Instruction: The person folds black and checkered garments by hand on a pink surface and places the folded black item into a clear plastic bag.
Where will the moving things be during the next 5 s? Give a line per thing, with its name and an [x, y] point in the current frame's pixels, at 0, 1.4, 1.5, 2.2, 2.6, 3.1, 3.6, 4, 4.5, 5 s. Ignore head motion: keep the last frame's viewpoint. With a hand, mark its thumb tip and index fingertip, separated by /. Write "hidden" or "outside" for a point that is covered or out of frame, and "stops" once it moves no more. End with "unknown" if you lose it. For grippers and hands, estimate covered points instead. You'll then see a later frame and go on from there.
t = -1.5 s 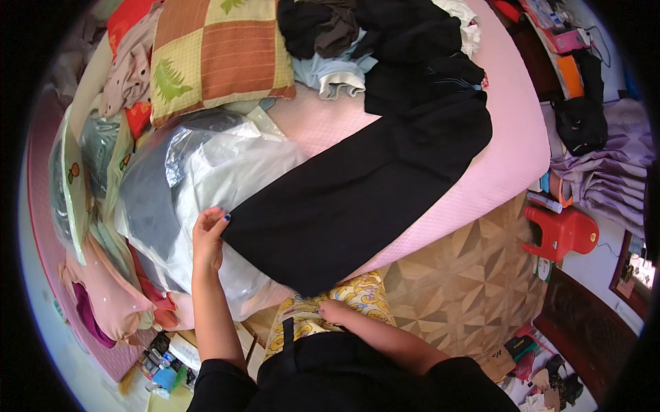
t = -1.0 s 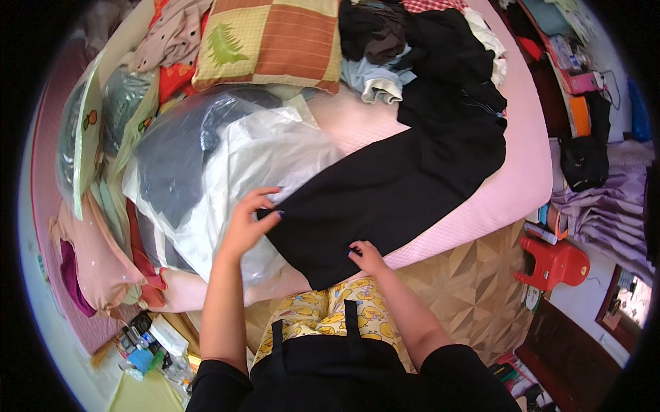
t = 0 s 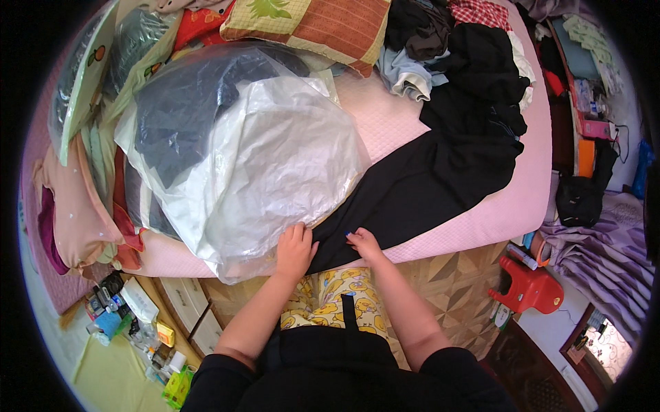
black trousers: [418, 192] [441, 191] [444, 188] [451, 177] [455, 178] [426, 190] [422, 191] [429, 198] [420, 199] [411, 197]
left hand: [312, 243]/[309, 233] [377, 216]/[379, 217] [386, 212]/[388, 214] [415, 179]/[396, 151] [407, 167]/[403, 162] [373, 164]/[364, 142] [380, 212]/[372, 201] [382, 223]/[371, 206] [371, 236]/[368, 232] [359, 248]/[355, 239]
right hand: [346, 234]/[348, 237] [425, 246]/[415, 225] [433, 243]/[423, 222] [495, 160]/[508, 148] [496, 167]/[499, 157] [469, 193]/[469, 181] [468, 204]/[463, 193] [473, 211]/[474, 199] [467, 219]/[470, 203] [455, 222]/[464, 195]

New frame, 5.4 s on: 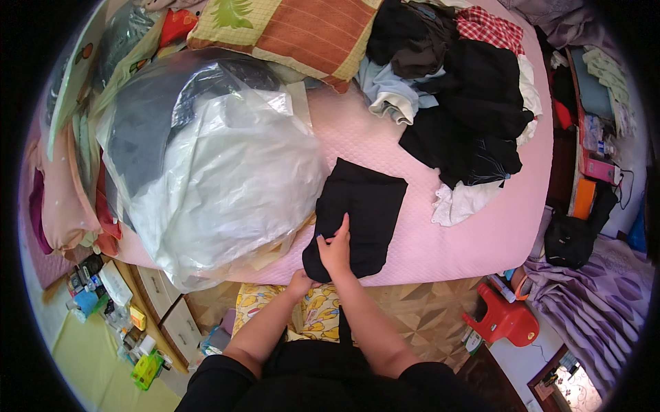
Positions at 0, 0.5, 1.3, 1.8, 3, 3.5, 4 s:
black trousers: [360, 216] [356, 220] [359, 222] [360, 219] [350, 243] [267, 260] [317, 300]
clear plastic bag: [211, 163] [211, 163] [211, 163] [211, 163] [211, 163] [211, 163] [212, 145]
left hand: [318, 275]/[322, 270] [307, 264]/[307, 258] [344, 251]/[344, 232] [347, 224]/[350, 196] [315, 263]/[316, 241] [229, 275]/[237, 248] [229, 269]/[226, 249]
right hand: [326, 237]/[350, 215] [371, 275]/[373, 250] [378, 284]/[381, 278] [364, 249]/[372, 229] [373, 265]/[380, 239] [286, 290]/[298, 255] [336, 334]/[358, 298]

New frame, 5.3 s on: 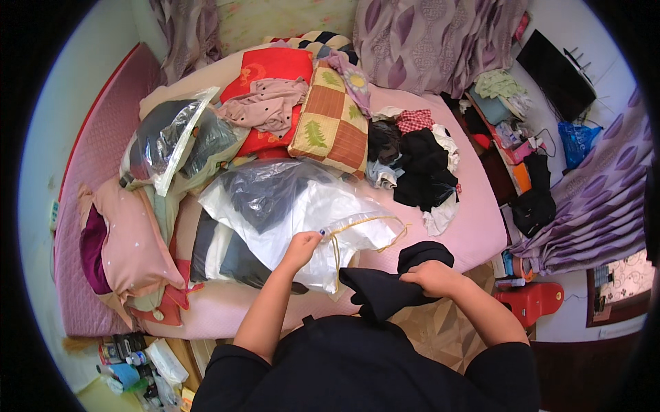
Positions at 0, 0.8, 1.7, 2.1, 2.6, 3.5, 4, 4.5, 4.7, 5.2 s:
black trousers: [392, 286] [307, 239] [273, 213] [262, 212] [256, 204] [249, 187] [250, 187] [242, 190] [235, 193] [249, 192]
clear plastic bag: [297, 214] [283, 210] [296, 215] [292, 213] [292, 214] [292, 207] [286, 207] [287, 208] [287, 210] [290, 214]
left hand: [320, 235]/[320, 243] [335, 258]/[339, 248] [275, 242]/[274, 251] [290, 250]/[287, 247] [288, 262]/[286, 259] [282, 254]/[282, 250] [274, 252]/[277, 249] [277, 259]/[280, 253] [285, 264]/[287, 259] [276, 265]/[280, 265]
right hand: [423, 288]/[405, 280] [336, 246]/[333, 236] [273, 196]/[266, 180] [250, 196]/[247, 183] [243, 179]/[251, 171] [227, 218]/[230, 194] [224, 192]/[225, 182] [218, 215]/[211, 207] [230, 200]/[226, 187] [247, 218]/[242, 204]

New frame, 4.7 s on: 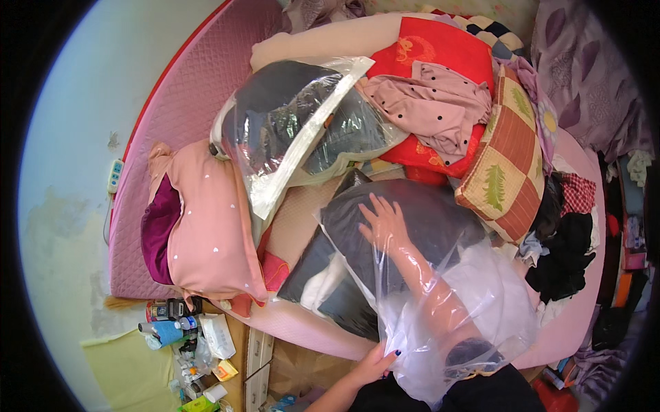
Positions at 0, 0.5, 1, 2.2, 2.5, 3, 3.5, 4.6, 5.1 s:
black trousers: [371, 225] [390, 228] [390, 228] hidden hidden hidden hidden hidden hidden
clear plastic bag: [428, 273] [427, 277] [424, 272] [414, 267] stops
black drawstring shorts: [570, 239] [570, 239] [570, 239] [570, 239] [570, 239] [568, 249] [532, 296] [571, 300] [457, 286]
left hand: [398, 354]/[402, 341] [388, 347]/[391, 343] [365, 316]/[369, 313] [437, 308]/[427, 272] [429, 303]/[420, 269] [418, 297]/[409, 264] [432, 290]/[424, 265] [372, 296]/[391, 281] [395, 310]/[390, 301]
right hand: [361, 230]/[361, 208] [375, 260]/[374, 239] [441, 326]/[440, 316] [532, 296]/[544, 284] [569, 262]/[583, 254] [559, 275]/[573, 285] [483, 338]/[495, 322] [487, 392]/[494, 361] [450, 384]/[436, 367]

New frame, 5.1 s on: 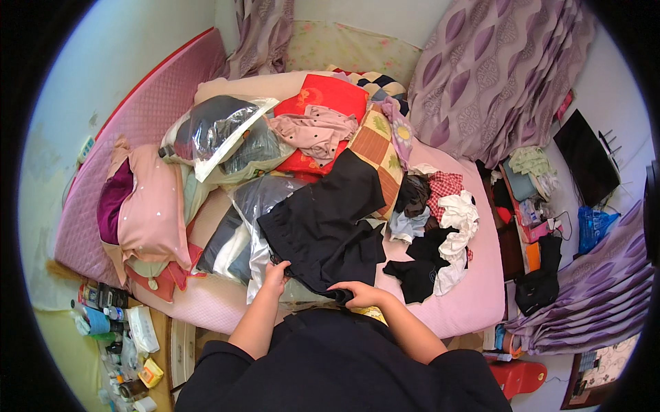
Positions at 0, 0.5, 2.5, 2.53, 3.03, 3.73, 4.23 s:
black drawstring shorts: [328, 229] [332, 232] [384, 164] [386, 159] [348, 221] [337, 232] [340, 230]
left hand: [288, 259]/[284, 257] [294, 260]/[291, 262] [307, 119]/[297, 99] [305, 114]/[294, 90] [298, 252]/[295, 230] [291, 258]/[292, 250] [321, 273]/[313, 243]
right hand: [348, 306]/[329, 290] [347, 317]/[346, 305] [500, 185]/[505, 170] [508, 184]/[514, 168] [415, 274]/[414, 262] [414, 273]/[408, 280] [380, 223]/[383, 207]

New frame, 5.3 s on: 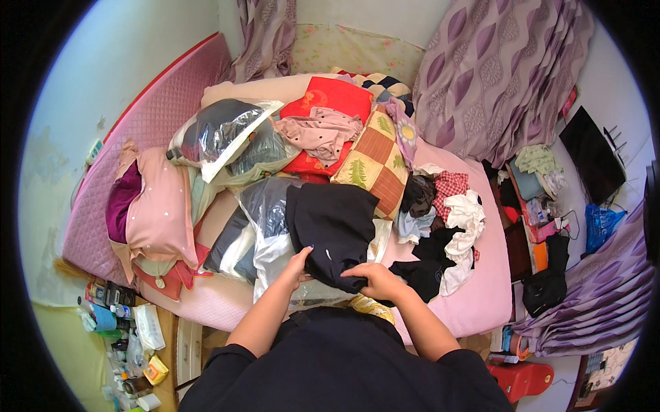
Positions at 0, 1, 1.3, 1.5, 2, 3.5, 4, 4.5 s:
black drawstring shorts: [332, 229] [372, 220] [333, 204] [311, 239] [315, 243] [302, 243] [303, 241] [308, 239]
left hand: [310, 249]/[314, 253] [288, 177]/[289, 176] [247, 204]/[248, 210] [250, 252]/[248, 256] [242, 247]/[240, 249] [263, 279]/[261, 280] [276, 280]/[278, 276] [286, 289]/[293, 281]
right hand: [365, 284]/[347, 272] [456, 253]/[462, 238] [424, 240]/[426, 233] [392, 278]/[389, 271] [388, 276]/[387, 277] [280, 273]/[285, 254] [276, 275]/[287, 264] [292, 284]/[298, 265]

